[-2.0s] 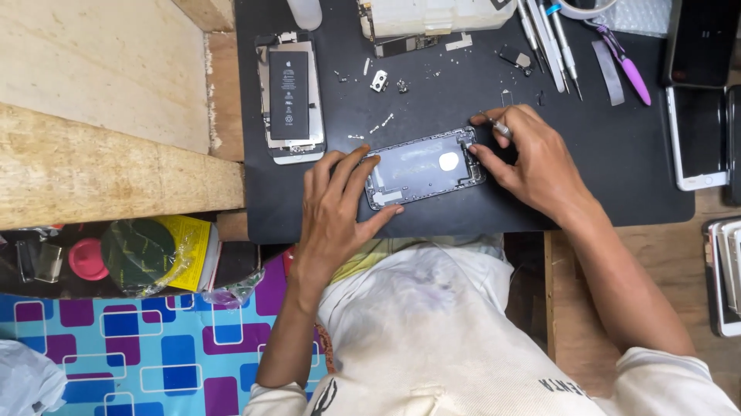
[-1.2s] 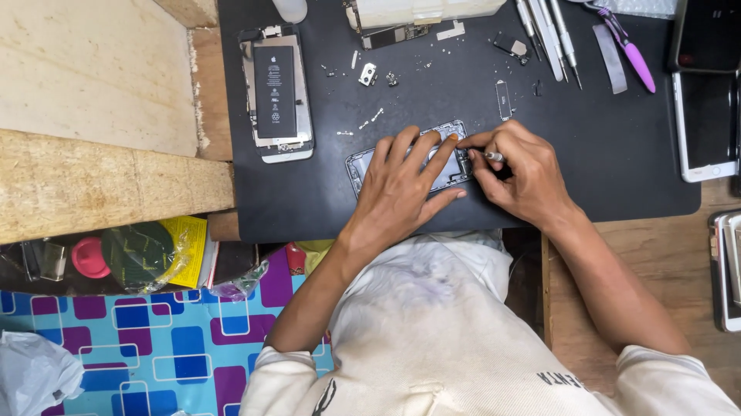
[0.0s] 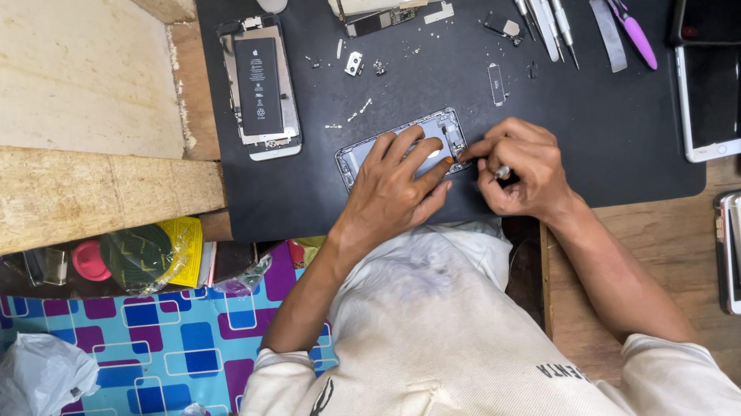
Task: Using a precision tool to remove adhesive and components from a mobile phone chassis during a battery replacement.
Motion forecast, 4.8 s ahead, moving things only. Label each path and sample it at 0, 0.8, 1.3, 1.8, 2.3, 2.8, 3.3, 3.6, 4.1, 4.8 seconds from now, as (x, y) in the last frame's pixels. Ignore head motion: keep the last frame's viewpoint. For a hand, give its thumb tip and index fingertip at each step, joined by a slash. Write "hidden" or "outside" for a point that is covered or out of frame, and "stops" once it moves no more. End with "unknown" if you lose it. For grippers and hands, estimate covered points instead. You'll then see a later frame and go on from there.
silver precision screwdriver: (500, 172) (478, 198) (479, 196) (493, 189) (507, 168) (522, 158) (527, 149) (505, 118) (420, 119) (432, 104)
left hand: (451, 179)/(446, 167) (466, 203)/(453, 153) (473, 196)/(461, 144) (479, 209)/(460, 146) (482, 212)/(460, 145) (493, 207)/(463, 143) (403, 415)/outside outside outside (383, 183)/(343, 155)
right hand: (476, 155)/(505, 184) (470, 174)/(481, 188) (464, 181)/(484, 189) (478, 164)/(495, 187) (490, 145)/(510, 176) (499, 137)/(522, 174) (501, 135)/(525, 171) (519, 124)/(500, 132) (410, 118)/(409, 111) (425, 103)/(427, 100)

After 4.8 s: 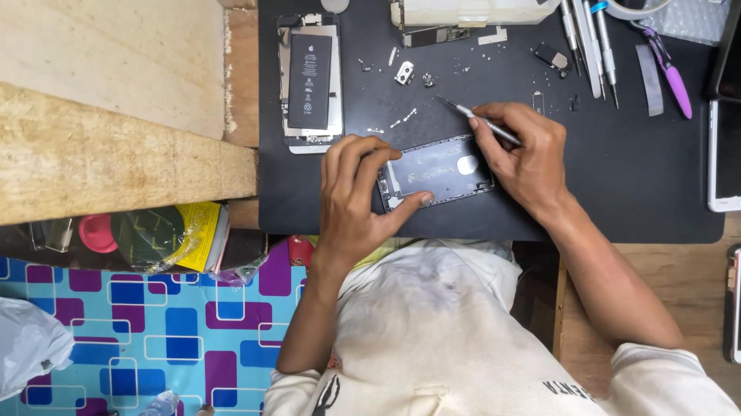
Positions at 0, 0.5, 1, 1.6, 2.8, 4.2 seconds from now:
silver precision screwdriver: (482, 120) (479, 123) (477, 122) (476, 122) (486, 121) (532, 175)
left hand: (432, 191)/(396, 158) (419, 187)/(393, 157) (407, 175)/(389, 157) (403, 170)/(389, 157) (405, 172)/(391, 159) (456, 217)/(436, 160)
right hand: (475, 119)/(476, 116) (475, 121)/(475, 117) (475, 119)/(477, 118) (473, 118)/(472, 119) (482, 115)/(482, 116) (524, 164)/(525, 160)

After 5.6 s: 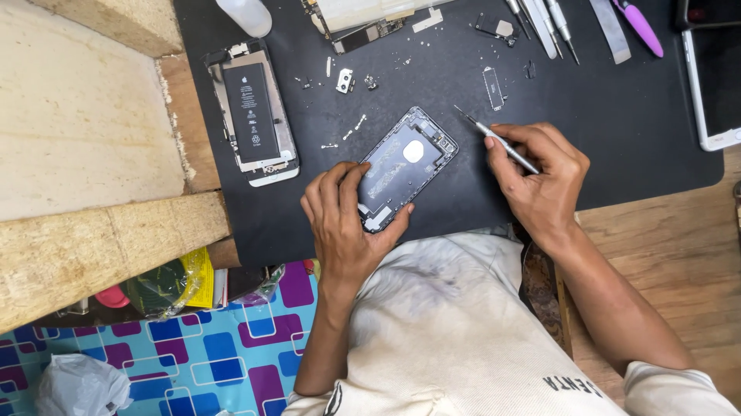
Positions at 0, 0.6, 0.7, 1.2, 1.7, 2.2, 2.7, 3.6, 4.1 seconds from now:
silver precision screwdriver: (497, 140) (460, 146) (461, 146) (456, 144) stops
right hand: (492, 134)/(493, 129) (452, 140)/(451, 134) (451, 140)/(452, 134) (450, 139)/(451, 133) (448, 140)/(449, 133) (445, 144)/(442, 140) (445, 140)/(450, 139) (441, 140)/(455, 138) (442, 139)/(457, 139)

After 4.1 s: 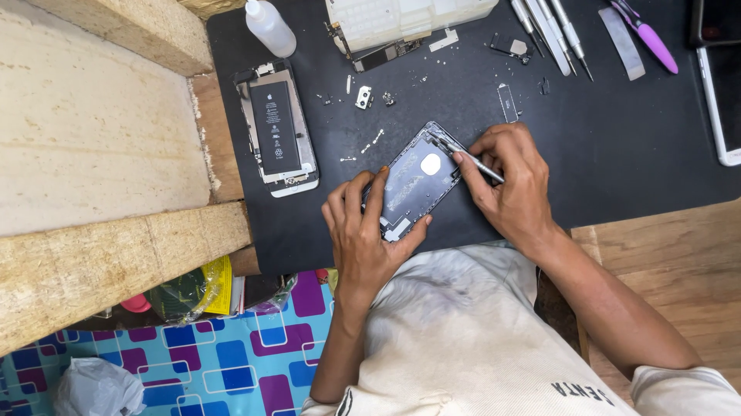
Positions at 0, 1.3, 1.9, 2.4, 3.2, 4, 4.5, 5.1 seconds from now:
silver precision screwdriver: (465, 157) (464, 157) (456, 162) (455, 163) (457, 166) (429, 144) (446, 182) (442, 192)
left hand: (430, 217)/(387, 170) (429, 216)/(386, 169) (429, 217)/(386, 170) (428, 217)/(385, 170) (429, 219)/(385, 172) (424, 220)/(383, 175) (395, 200)/(375, 171) (388, 195)/(388, 184)
right hand: (457, 152)/(472, 151) (456, 152)/(470, 153) (449, 160)/(457, 163) (447, 163)/(455, 164) (446, 162)/(456, 162) (420, 141)/(426, 141) (441, 172)/(443, 172) (437, 182)/(439, 184)

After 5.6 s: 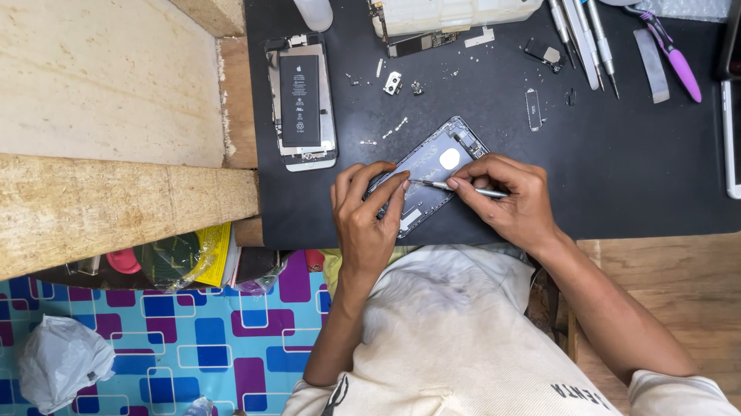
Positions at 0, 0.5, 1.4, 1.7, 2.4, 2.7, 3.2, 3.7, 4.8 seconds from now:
left hand: (403, 181)/(408, 174) (406, 183)/(407, 173) (437, 217)/(406, 174) (436, 213)/(407, 172) (437, 214)/(407, 174) (438, 214)/(408, 174) (438, 214)/(407, 176) (439, 214)/(407, 169) (466, 200)/(438, 144)
right hand: (453, 177)/(455, 179) (453, 177)/(455, 179) (460, 174)/(459, 164) stops

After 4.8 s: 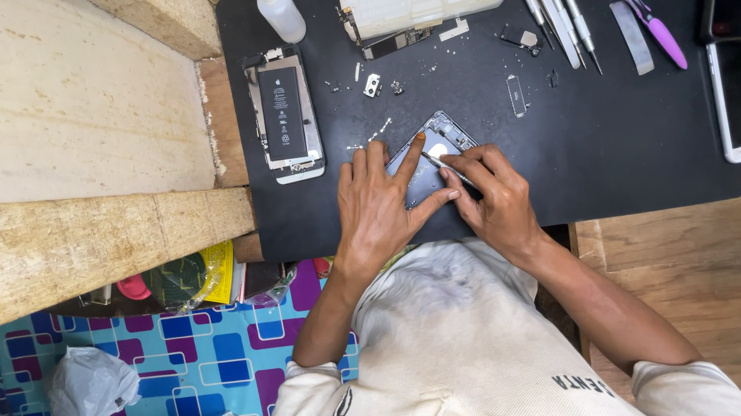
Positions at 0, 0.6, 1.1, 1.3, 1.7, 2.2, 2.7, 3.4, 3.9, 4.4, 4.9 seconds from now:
silver precision screwdriver: (455, 173) (466, 174) (487, 111) (482, 100) (483, 102) (485, 104) (464, 126) (460, 136) stops
left hand: (455, 195)/(421, 141) (452, 189)/(420, 138) (448, 187)/(419, 140) (447, 187)/(419, 136) (445, 185)/(418, 136) (443, 187)/(414, 135) (423, 130)/(410, 135) (416, 126)/(411, 132) stops
right hand: (444, 168)/(439, 159) (454, 170)/(450, 161) (490, 112)/(479, 103) (493, 108)/(461, 83) (475, 112)/(449, 78) (495, 108)/(475, 93) (471, 124)/(465, 124) (468, 132)/(459, 134) stops

